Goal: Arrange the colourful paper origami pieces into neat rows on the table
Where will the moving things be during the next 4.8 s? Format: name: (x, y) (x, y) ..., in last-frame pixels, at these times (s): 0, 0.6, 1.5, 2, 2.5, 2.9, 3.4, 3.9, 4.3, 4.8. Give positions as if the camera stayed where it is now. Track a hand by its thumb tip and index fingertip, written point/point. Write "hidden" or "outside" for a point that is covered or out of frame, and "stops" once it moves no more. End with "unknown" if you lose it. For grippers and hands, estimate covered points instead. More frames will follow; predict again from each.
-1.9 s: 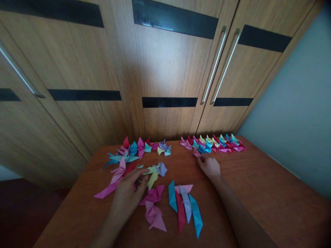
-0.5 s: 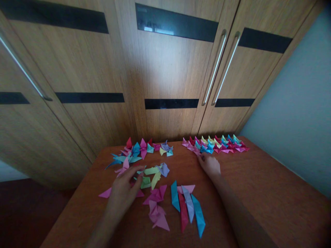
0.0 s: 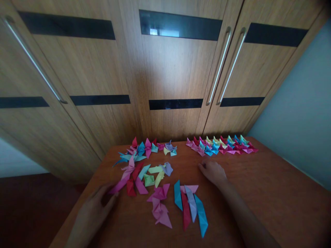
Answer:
red origami boat: (131, 189) (130, 190) (133, 207) (129, 197) (181, 178) (185, 164) (195, 155) stops
left hand: (116, 193)/(116, 185) (135, 193)/(134, 180) (139, 209)/(138, 192) (135, 197)/(133, 180) (180, 183)/(188, 166) (168, 174)/(172, 161) (155, 173)/(159, 168) stops
right hand: (201, 164)/(203, 169) (200, 165)/(202, 169) (199, 165)/(200, 169) (199, 163)/(200, 166) (188, 171)/(185, 171) (191, 165)/(190, 167) (198, 158)/(199, 160) stops

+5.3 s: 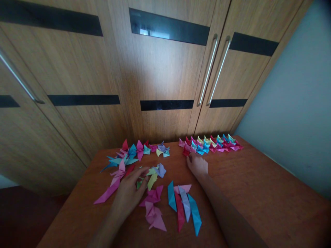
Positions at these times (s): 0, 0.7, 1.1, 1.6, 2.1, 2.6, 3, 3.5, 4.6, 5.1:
light green origami boat: (139, 184) (139, 184) (139, 184) (145, 173) (166, 181) (168, 177) (194, 156) stops
yellow origami boat: (159, 152) (159, 152) (159, 152) (159, 152) (159, 152) (159, 152) (159, 152) (159, 152) (159, 152) (156, 159)
left hand: (147, 177)/(149, 169) (126, 175)/(127, 171) (135, 182)/(142, 177) (138, 176)/(140, 172) (157, 187)/(162, 181) (155, 183)/(158, 176) (146, 177)/(148, 172) (145, 177)/(147, 172) (148, 158)/(147, 149) (167, 156)/(164, 148)
right hand: (188, 157)/(190, 158) (188, 166)/(192, 171) (188, 167)/(191, 174) (187, 165)/(189, 170) (174, 184)/(170, 180) (176, 182)/(173, 181) (198, 161)/(198, 159) (195, 162)/(196, 162) (183, 172)/(185, 176) (183, 172)/(186, 177)

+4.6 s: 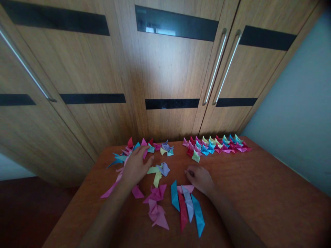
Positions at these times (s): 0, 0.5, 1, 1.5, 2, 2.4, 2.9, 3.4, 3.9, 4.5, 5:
magenta origami boat: (157, 147) (156, 151) (155, 155) (153, 157) (153, 155) (173, 156) (178, 174) (209, 154) (204, 156) stops
lavender origami boat: (165, 145) (166, 147) (162, 156) stops
yellow origami boat: (163, 152) (160, 158) (157, 165) stops
lavender origami boat: (168, 148) (169, 150) (168, 160) stops
mint origami boat: (170, 153) (174, 155) (174, 168) stops
left hand: (152, 156)/(151, 147) (171, 154)/(169, 147) (160, 156)/(161, 149) (148, 158)/(154, 157) (148, 153)/(150, 156) (164, 157)/(167, 156) (173, 171)/(178, 170) (154, 162)/(158, 159) (151, 161)/(154, 159) (151, 161)/(154, 157) (158, 151)/(160, 147)
right hand: (187, 171)/(189, 176) (187, 171)/(190, 176) (187, 171)/(190, 177) (187, 172)/(189, 176) (188, 171)/(190, 177) (193, 165)/(190, 164) (185, 176)/(182, 176) (213, 157)/(213, 157) (209, 161)/(209, 161) (208, 160)/(210, 160) (192, 165)/(194, 172)

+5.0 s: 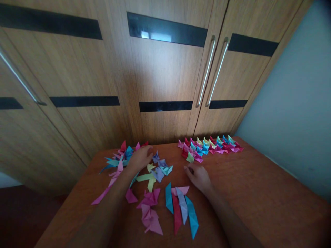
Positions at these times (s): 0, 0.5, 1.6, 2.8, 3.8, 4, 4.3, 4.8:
lavender origami boat: (156, 157) (156, 158) (167, 178) (206, 158) stops
left hand: (153, 154)/(154, 149) (160, 151)/(160, 148) (160, 178)/(162, 178) (154, 176)/(158, 171) stops
right hand: (186, 167)/(188, 173) (186, 168)/(188, 174) (176, 180)/(173, 178) (210, 161)/(211, 162) stops

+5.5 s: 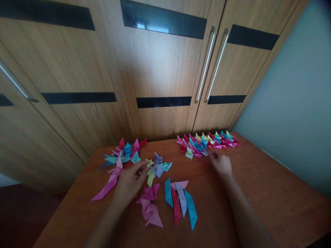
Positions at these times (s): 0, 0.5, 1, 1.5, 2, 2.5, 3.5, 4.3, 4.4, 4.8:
yellow origami boat: (150, 163) (150, 163) (152, 165) (148, 160) (168, 176) (168, 173) (210, 150) stops
left hand: (147, 169)/(150, 164) (148, 162)/(153, 154) (145, 168)/(153, 162) (140, 160)/(144, 158) (159, 179)/(163, 175) (156, 178)/(161, 172) (153, 175)/(156, 172) (150, 174)/(153, 171) (146, 172)/(149, 168) (126, 168)/(126, 163)
right hand: (210, 154)/(210, 155) (187, 162)/(188, 166) (187, 163)/(188, 166) (188, 163)/(188, 166) (176, 176)/(174, 171) (177, 175)/(173, 176) (215, 154)/(215, 155) (214, 155)/(215, 155) (214, 154)/(216, 155) (195, 157)/(195, 161)

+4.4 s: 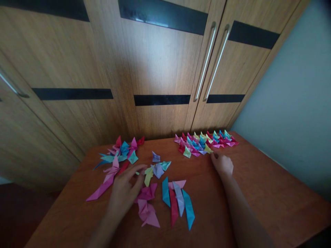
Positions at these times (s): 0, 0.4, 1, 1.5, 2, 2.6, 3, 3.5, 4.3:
mint origami boat: (133, 158) (133, 158) (133, 158) (137, 158) (138, 160) (141, 160) (155, 163) (164, 176) (219, 139)
left hand: (143, 172)/(146, 167) (122, 168)/(123, 162) (134, 144)/(133, 140) (137, 159)/(136, 152) (135, 162)/(135, 159) (135, 163)/(141, 159) (147, 168)/(151, 161) (157, 179)/(163, 174) (144, 169)/(147, 164)
right hand: (212, 153)/(214, 155) (193, 156)/(193, 160) (189, 158)/(190, 163) (189, 159)/(190, 164) (189, 159)/(190, 164) (189, 159)/(190, 164) (185, 160)/(183, 163) (172, 179)/(168, 177) (222, 146)/(223, 147)

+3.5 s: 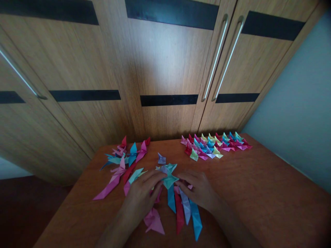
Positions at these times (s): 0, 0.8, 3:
mint origami boat: (170, 180) (230, 142) (227, 151)
left hand: (162, 182)/(169, 177) (149, 171)/(152, 166) (151, 140)/(151, 137)
right hand: (178, 183)/(174, 181) (234, 149)/(234, 151) (200, 160)/(198, 163)

